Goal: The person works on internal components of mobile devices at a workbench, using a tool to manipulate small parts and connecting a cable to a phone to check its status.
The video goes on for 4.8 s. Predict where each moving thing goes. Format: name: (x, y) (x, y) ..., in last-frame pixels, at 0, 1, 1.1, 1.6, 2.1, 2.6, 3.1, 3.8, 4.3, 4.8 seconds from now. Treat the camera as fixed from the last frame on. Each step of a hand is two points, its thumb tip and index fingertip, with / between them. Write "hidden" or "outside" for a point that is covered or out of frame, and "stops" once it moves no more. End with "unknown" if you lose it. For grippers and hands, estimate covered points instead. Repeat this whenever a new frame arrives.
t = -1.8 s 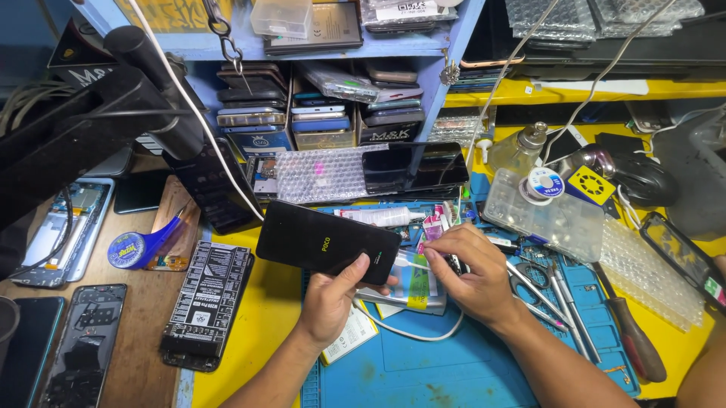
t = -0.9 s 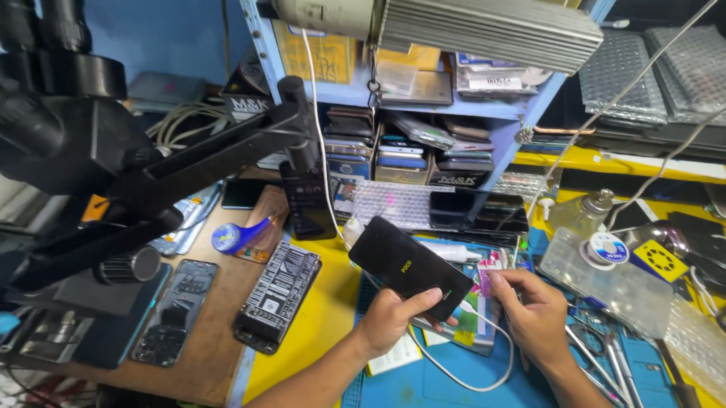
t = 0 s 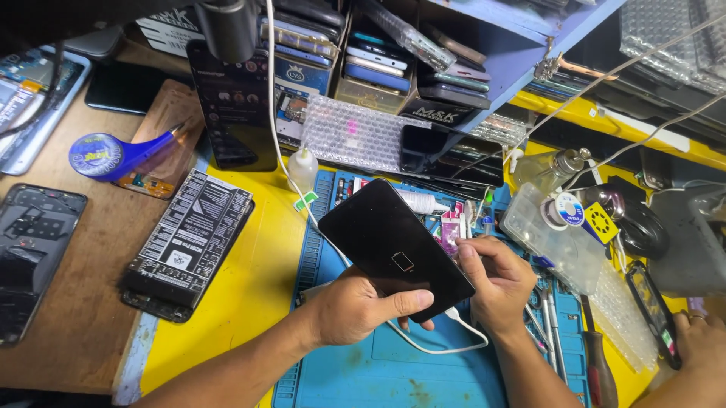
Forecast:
black POCO smartphone with open back: (396, 250) (383, 229) (381, 227) (369, 215) (365, 211) (365, 211) (365, 214) (372, 220) stops
white charging cable: (440, 352) (395, 327) (396, 328) (441, 338) (440, 330) (441, 333) (442, 335) (436, 338) stops
left hand: (429, 300)/(443, 298) (417, 261)/(427, 249) (416, 257)/(427, 243) (409, 241)/(419, 229) (406, 234)/(416, 220) (408, 237)/(415, 221) (407, 238)/(414, 224) (411, 248)/(418, 242) (410, 248)/(412, 241) (409, 248)/(412, 245)
right hand: (465, 248)/(461, 247) (461, 232)/(457, 229) (463, 233)/(458, 227) (470, 229)/(464, 222) (470, 231)/(462, 222) (468, 233)/(461, 224) (466, 235)/(457, 226) (433, 270)/(428, 250) stops

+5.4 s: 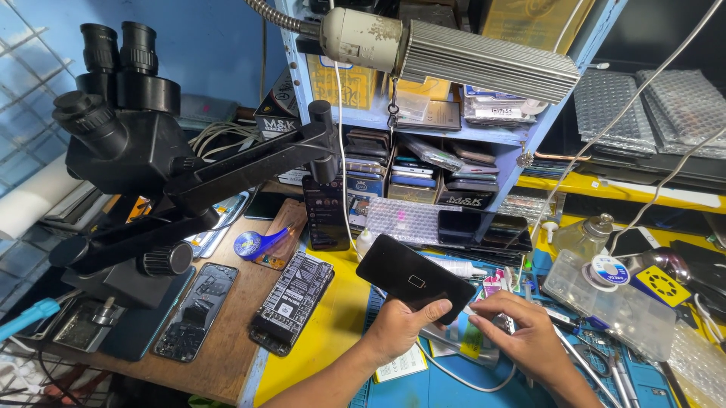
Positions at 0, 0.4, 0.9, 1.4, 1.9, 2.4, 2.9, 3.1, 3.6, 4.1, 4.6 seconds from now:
black POCO smartphone with open back: (415, 280) (418, 286) (414, 286) (412, 281) (411, 277) (412, 277) (421, 284) (417, 284) (409, 300) stops
white charging cable: (482, 390) (482, 394) (482, 392) (481, 394) (479, 390) (480, 389) (485, 395) (478, 389) (469, 390) outside outside
left hand: (448, 305)/(453, 303) (449, 310)/(453, 318) (448, 312)/(449, 308) (444, 303)/(449, 311) (443, 300)/(447, 301) (444, 301)/(448, 302) (451, 306)/(455, 302) (449, 306)/(450, 295) (443, 325)/(444, 305) (437, 324)/(443, 302) (434, 322)/(437, 297)
right hand: (472, 322)/(468, 310) (475, 326)/(473, 315) (473, 324)/(471, 312) (467, 325)/(464, 311) (464, 323)/(460, 308) (464, 325)/(461, 307) (469, 326)/(469, 317) (466, 327)/(469, 313) (469, 346)/(476, 332) (481, 342)/(470, 338) (472, 344)/(460, 347)

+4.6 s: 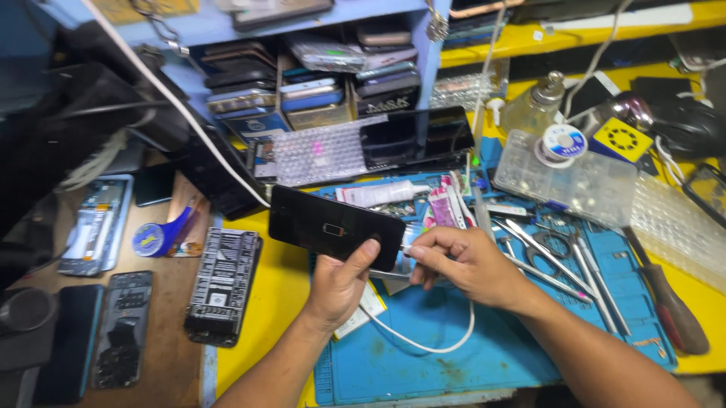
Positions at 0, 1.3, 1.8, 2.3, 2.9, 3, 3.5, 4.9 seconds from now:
black POCO smartphone with open back: (336, 229) (347, 234) (346, 237) (342, 239) (348, 238) (345, 239) (345, 241) (339, 235)
white charging cable: (436, 350) (444, 358) (447, 358) (448, 360) (447, 363) (447, 367) (446, 360) (384, 383)
silver antistatic pouch with green and yellow label: (400, 261) (400, 261) (400, 261) (400, 261) (400, 261) (400, 261) (400, 261) (397, 215)
left hand: (374, 241)/(371, 214) (388, 260)/(385, 254) (385, 262)/(388, 247) (380, 263)/(387, 250) (388, 267)/(391, 255) (387, 267)/(390, 253) (388, 262)/(391, 245) (376, 270)/(382, 253)
right hand: (413, 254)/(404, 260) (421, 264)/(413, 267) (422, 266)/(411, 269) (423, 264)/(416, 270) (424, 270)/(411, 267) (422, 270)/(408, 269) (427, 263)/(411, 258) (414, 236)/(418, 179)

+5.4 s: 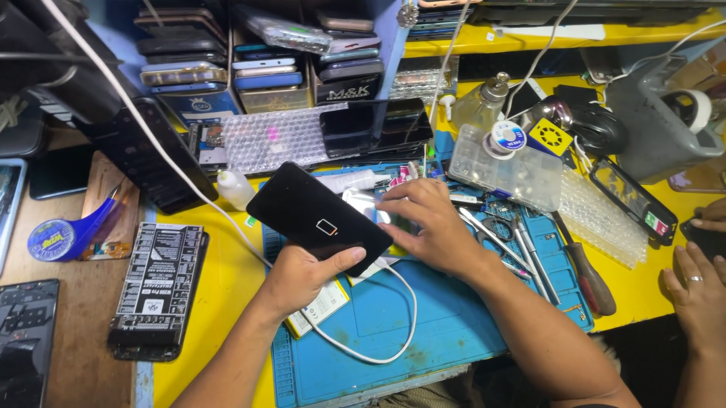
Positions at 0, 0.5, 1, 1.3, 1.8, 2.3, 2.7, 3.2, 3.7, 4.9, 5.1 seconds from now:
black POCO smartphone with open back: (320, 220) (299, 223) (267, 237) (302, 224) (306, 232) (306, 233) (307, 227) (306, 227) (303, 225) (275, 196) (267, 200)
white charging cable: (377, 362) (363, 353) (387, 344) (373, 352) (338, 388) (332, 382) (285, 376) (265, 376) (260, 349) (334, 335) (329, 345)
silver antistatic pouch with green and yellow label: (380, 211) (404, 206) (443, 210) (387, 218) (269, 312) stops
left hand: (359, 248)/(360, 242) (313, 275)/(342, 262) (258, 276)/(269, 261) (351, 241)/(332, 269) (336, 263)/(338, 263) (343, 266)/(343, 269) (332, 265)/(338, 241) (332, 268)/(341, 241) (334, 258)/(338, 238) (312, 230)/(310, 217) (306, 226)/(309, 211)
right hand: (380, 227)/(376, 209) (398, 212)/(397, 206) (405, 215)/(403, 207) (384, 210)/(371, 204) (362, 238)/(350, 226) (358, 245)/(348, 229) (358, 240)/(351, 221) (357, 240)/(347, 222) (367, 244)/(357, 221) (334, 234)/(337, 223) (328, 235)/(331, 229)

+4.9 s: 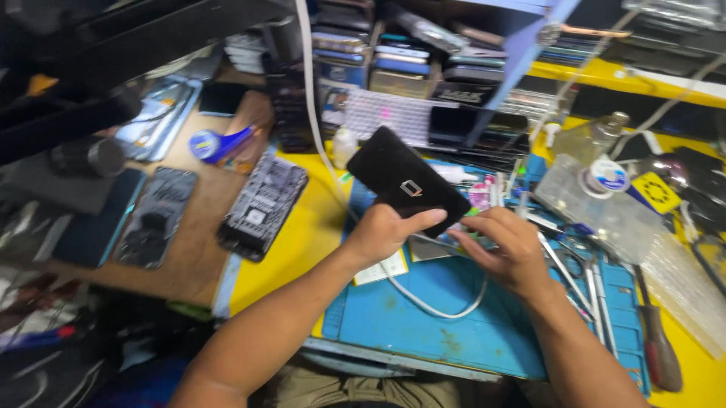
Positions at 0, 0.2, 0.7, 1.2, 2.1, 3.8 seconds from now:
black POCO smartphone with open back: (408, 184) (402, 184) (410, 195) (477, 202) (487, 220) hidden
white charging cable: (448, 316) (442, 321) (461, 291) stops
left hand: (433, 223)/(430, 212) (432, 217)/(433, 206) (426, 231)/(430, 229) (452, 260)/(441, 230) (285, 231)/(247, 178) (186, 254)/(122, 219)
right hand: (453, 232)/(460, 224) (446, 232)/(452, 227) (496, 208)/(510, 189) (460, 242)/(480, 207) (515, 202)/(465, 184) unknown

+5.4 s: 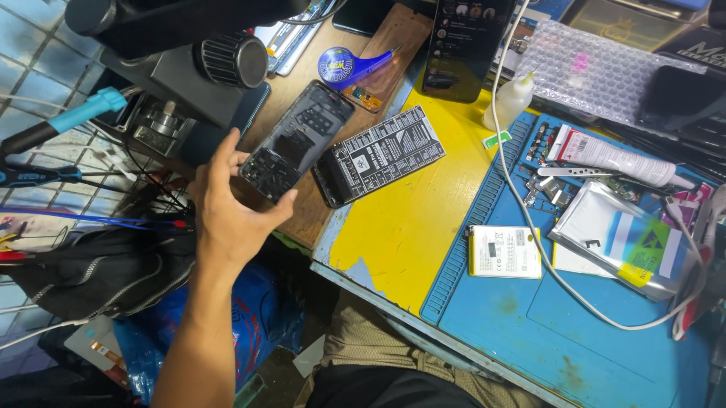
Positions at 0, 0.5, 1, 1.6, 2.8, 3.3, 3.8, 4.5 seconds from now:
dark gray phone back cover: (297, 141) (407, 214) (445, 256) (445, 256) (653, 2) (424, 134) (349, 177) (283, 146)
left hand: (290, 196)/(232, 130) (372, 265)/(355, 183) (405, 295)/(407, 223) (400, 291)/(403, 224) (318, 143)/outside unknown

